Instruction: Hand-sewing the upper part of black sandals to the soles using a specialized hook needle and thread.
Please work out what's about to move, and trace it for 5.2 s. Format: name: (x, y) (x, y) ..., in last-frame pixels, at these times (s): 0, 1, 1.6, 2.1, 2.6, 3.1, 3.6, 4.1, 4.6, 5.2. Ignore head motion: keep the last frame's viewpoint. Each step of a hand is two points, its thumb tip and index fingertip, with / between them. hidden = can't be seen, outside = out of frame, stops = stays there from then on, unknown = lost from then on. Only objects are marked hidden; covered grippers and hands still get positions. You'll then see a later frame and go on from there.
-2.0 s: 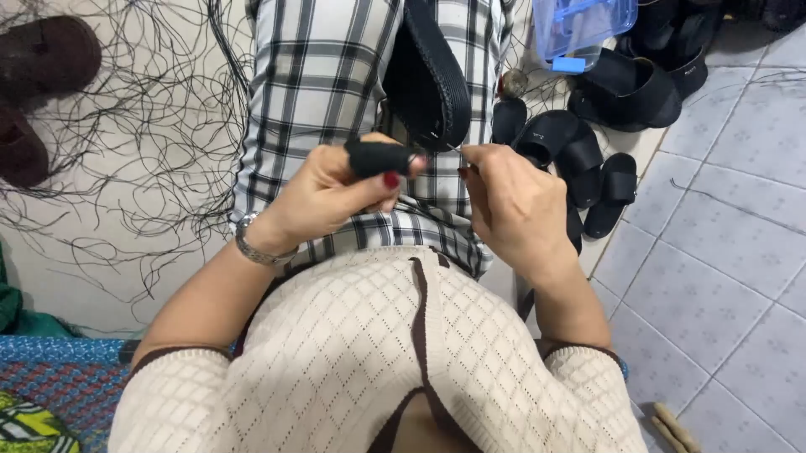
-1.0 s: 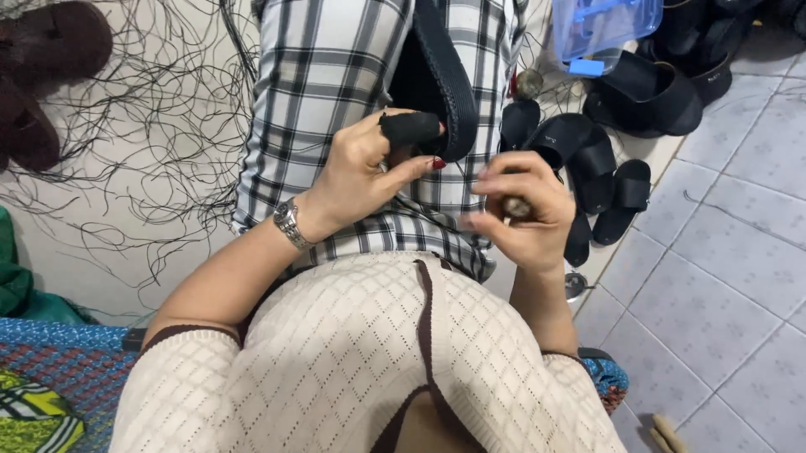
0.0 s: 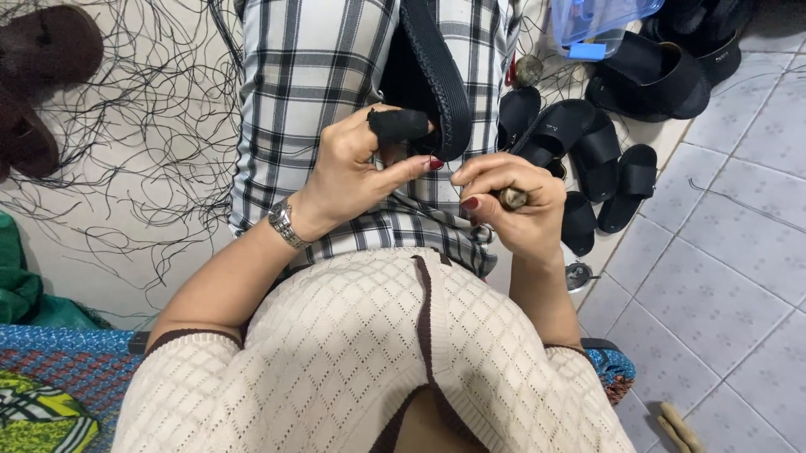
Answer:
black sandal: (429, 78) (427, 83) (427, 75) (425, 83) (425, 83) (438, 78) (439, 85) (418, 99) (418, 91) (427, 99)
hook needle with wooden handle: (510, 198) outside (495, 186) (501, 233) (498, 176) (508, 176) (465, 155) (462, 178) (510, 222) (526, 201)
black sewing thread: (451, 172) (506, 162) (450, 160) (431, 191) (311, 102) (340, 123) (377, 149) (423, 184) (471, 189) (468, 189)
left hand: (435, 155)/(431, 125) (151, 12)/(97, 10) (424, 141)/(383, 155) (420, 157)/(391, 143) (197, 55)/(143, 78) (461, 155)/(418, 110) (452, 157)/(397, 118) (405, 216)/(419, 204) (415, 186)/(424, 156) (431, 176)/(430, 159)
right hand: (460, 194)/(464, 193) outside/(798, 218) (456, 163)/(458, 173) (450, 216)/(445, 217) (493, 178)/(466, 153) (514, 187)/(468, 146) (464, 160)/(455, 146) (471, 190)/(461, 180) (522, 238)/(489, 194) (476, 202)/(484, 202)

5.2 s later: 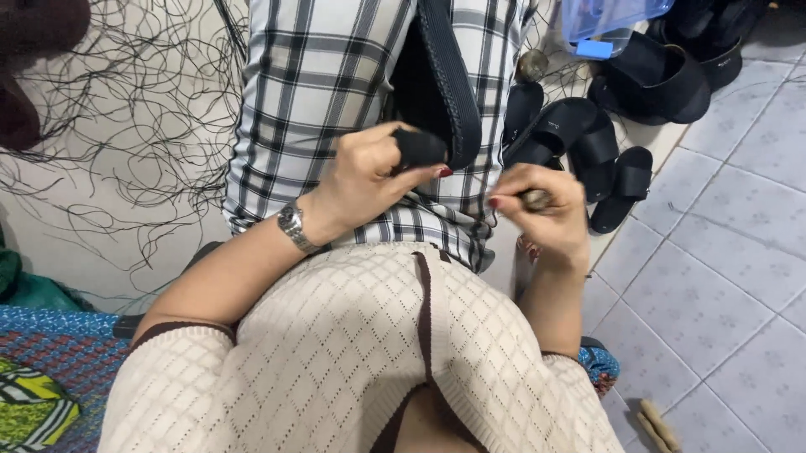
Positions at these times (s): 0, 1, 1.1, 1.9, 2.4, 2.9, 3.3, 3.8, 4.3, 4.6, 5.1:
hook needle with wooden handle: (534, 199) (530, 208) (512, 209) (497, 194) (497, 183) (511, 201) (513, 190) (506, 181) (481, 174) (474, 187) (516, 203)
black sewing thread: (476, 184) (459, 188) (459, 188) (446, 197) (447, 158) (316, 98) hidden hidden hidden (427, 197) (460, 179)
left hand: (439, 168)/(439, 150) (412, 163)/(403, 131) (428, 174)/(416, 159) (405, 227)/(389, 235) (433, 135)/(389, 155) (199, 56)/(167, 48) (440, 196)/(429, 83) (466, 165)/(407, 133) (457, 172)/(406, 136) (407, 222)/(415, 210) (424, 186)/(427, 182)
right hand: (483, 197)/(490, 197) (508, 206)/(521, 160) (477, 218)/(476, 188) (452, 186)/(464, 167) (457, 156)/(459, 166) (502, 206)/(480, 181) (515, 194)/(470, 159) (507, 192)/(469, 155) (473, 186)/(466, 160) (478, 195)/(476, 184) (524, 226)/(488, 193)

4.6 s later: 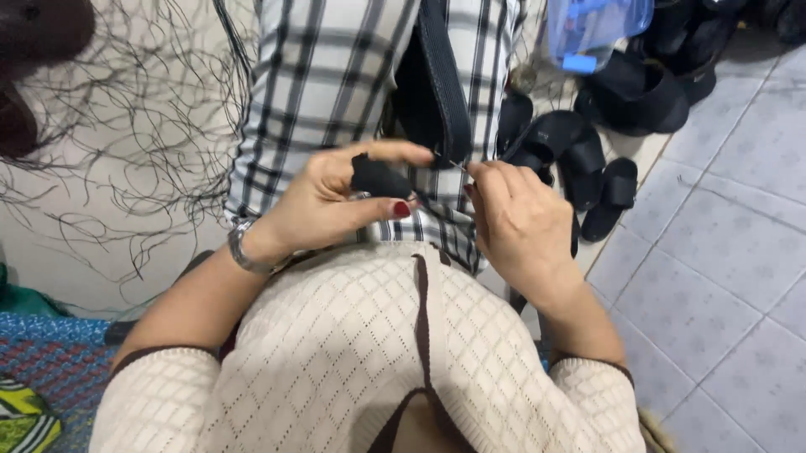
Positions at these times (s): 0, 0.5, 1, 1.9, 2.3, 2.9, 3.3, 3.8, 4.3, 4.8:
black sandal: (433, 83) (441, 70) (430, 73) (429, 80) (427, 78) (428, 78) (423, 79) (423, 79) (422, 67) (429, 77)
hook needle with wooden handle: (470, 171) (510, 185) (502, 204) (501, 212) (507, 214) (496, 206) (482, 203) (599, 218) (540, 193) (489, 171)
black sewing thread: (426, 176) (456, 163) (466, 177) (448, 181) (450, 177) (438, 180) (423, 171) (482, 165) (320, 103) (434, 157)
left hand: (407, 200)/(414, 190) (422, 172)/(424, 167) (409, 153)/(380, 175) (409, 165)/(400, 143) (419, 158)/(409, 149) (413, 159)/(411, 158) (408, 154)/(410, 153) (354, 116)/(334, 107) (419, 168)/(397, 167) (410, 134)/(387, 150)
right hand: (474, 178)/(472, 168) (519, 207)/(484, 175) (467, 207)/(490, 184) (451, 207)/(458, 207) (461, 203)/(463, 202) (456, 202)/(450, 211) (448, 194)/(426, 170) (600, 178)/(591, 181) (438, 98)/(441, 49) (444, 151)/(450, 158)

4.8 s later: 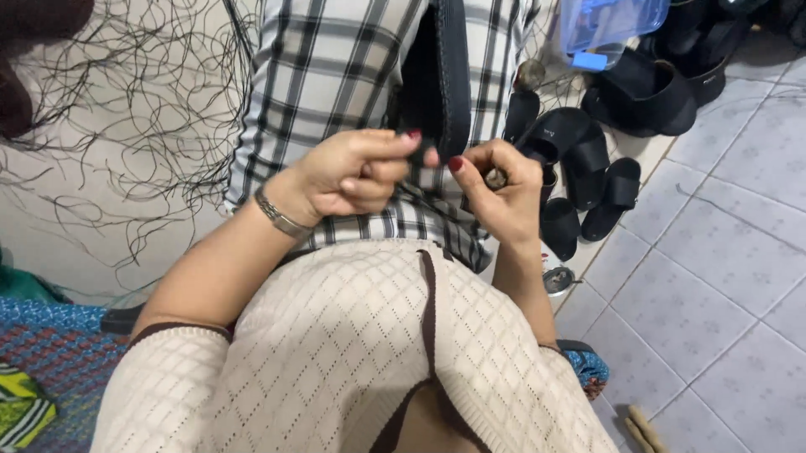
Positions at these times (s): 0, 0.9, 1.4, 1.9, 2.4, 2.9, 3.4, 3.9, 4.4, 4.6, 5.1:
hook needle with wooden handle: (495, 179) (501, 181) (503, 183) (481, 162) (471, 171) (468, 166) (481, 168) (519, 201) (525, 184) (520, 202) (474, 205)
black sewing thread: (441, 164) (317, 106) (342, 120) (369, 136) (399, 154) (432, 177) (437, 154) (467, 174) (475, 177) (469, 178) (423, 170)
left hand: (418, 139)/(394, 156) (166, 42)/(153, 51) (455, 161)/(409, 140) (455, 163)/(402, 130) (356, 174)/(326, 166) (424, 209)/(433, 194) (419, 179)/(426, 163) (432, 164)/(435, 136) (437, 166)/(436, 143) (427, 164)/(427, 152) (413, 151)/(414, 153)
right hand: (451, 157)/(456, 165) (490, 194)/(474, 164) (502, 193)/(466, 150) (469, 167)/(456, 147) (471, 181)/(468, 166) (476, 177)/(470, 160) (483, 178)/(467, 165) (472, 192)/(479, 181) (481, 200)/(482, 194) (470, 198)/(471, 195) (438, 179)/(428, 171)

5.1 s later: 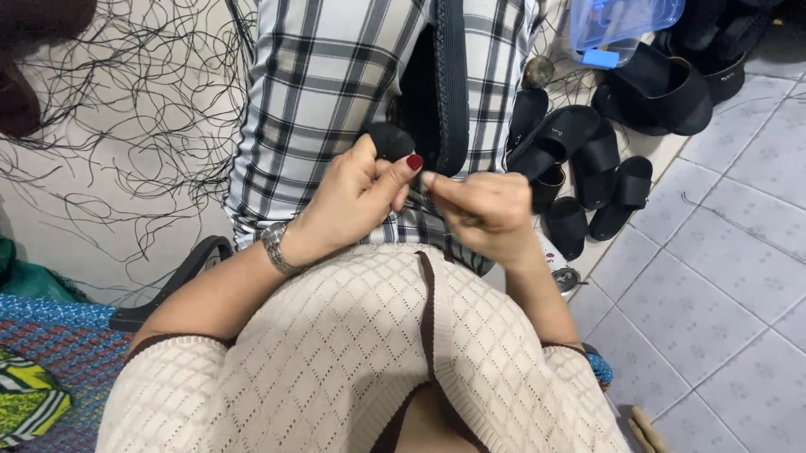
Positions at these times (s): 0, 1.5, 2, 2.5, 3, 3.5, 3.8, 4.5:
hook needle with wooden handle: (474, 216) (508, 204) (498, 187) (466, 290) (509, 185) (497, 175) (479, 168) (466, 172)
black sewing thread: (422, 180) (442, 195) (448, 162) (437, 225) hidden hidden hidden (424, 164)
left hand: (412, 160)/(414, 162) (407, 204)/(377, 215) (429, 147)/(391, 162) (420, 176)/(381, 183) (431, 185)/(377, 86) (461, 168)/(402, 148) (448, 180)/(395, 148) (408, 186)/(414, 172)
right hand: (437, 189)/(427, 182) (496, 175)/(507, 142) (454, 163)/(457, 173) (438, 287)/(421, 279) (496, 187)/(466, 159) (504, 188)/(461, 157) (488, 178)/(454, 156) (474, 182)/(469, 169)

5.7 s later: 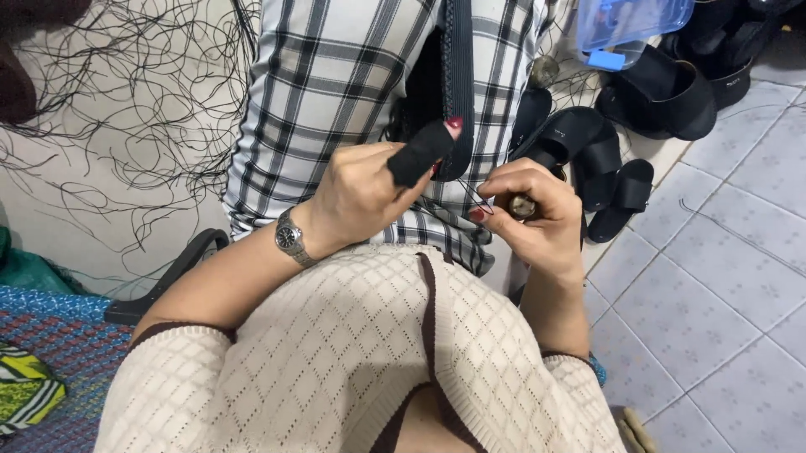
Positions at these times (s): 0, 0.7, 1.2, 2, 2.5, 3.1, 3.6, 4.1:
hook needle with wooden handle: (521, 208) (518, 205) (503, 193) (514, 187) (512, 198) (503, 212) (510, 187) (509, 186)
black sewing thread: (469, 190) (466, 189) (453, 184) (460, 176) (465, 180) (457, 179) (457, 179) (449, 183)
left hand: (433, 168)/(412, 182) (430, 168)/(399, 190) (424, 181)/(403, 171) (432, 165)/(437, 142) (432, 164)/(417, 168) (435, 178)/(428, 146) (442, 175)/(437, 161) (435, 184)/(432, 153)
right hand: (472, 208)/(482, 190) (471, 201)/(480, 193) (457, 184)/(468, 174) (472, 173)/(480, 181) (473, 192)/(478, 175) (455, 187)/(459, 187) (475, 157)/(478, 194) (457, 176)/(472, 206)

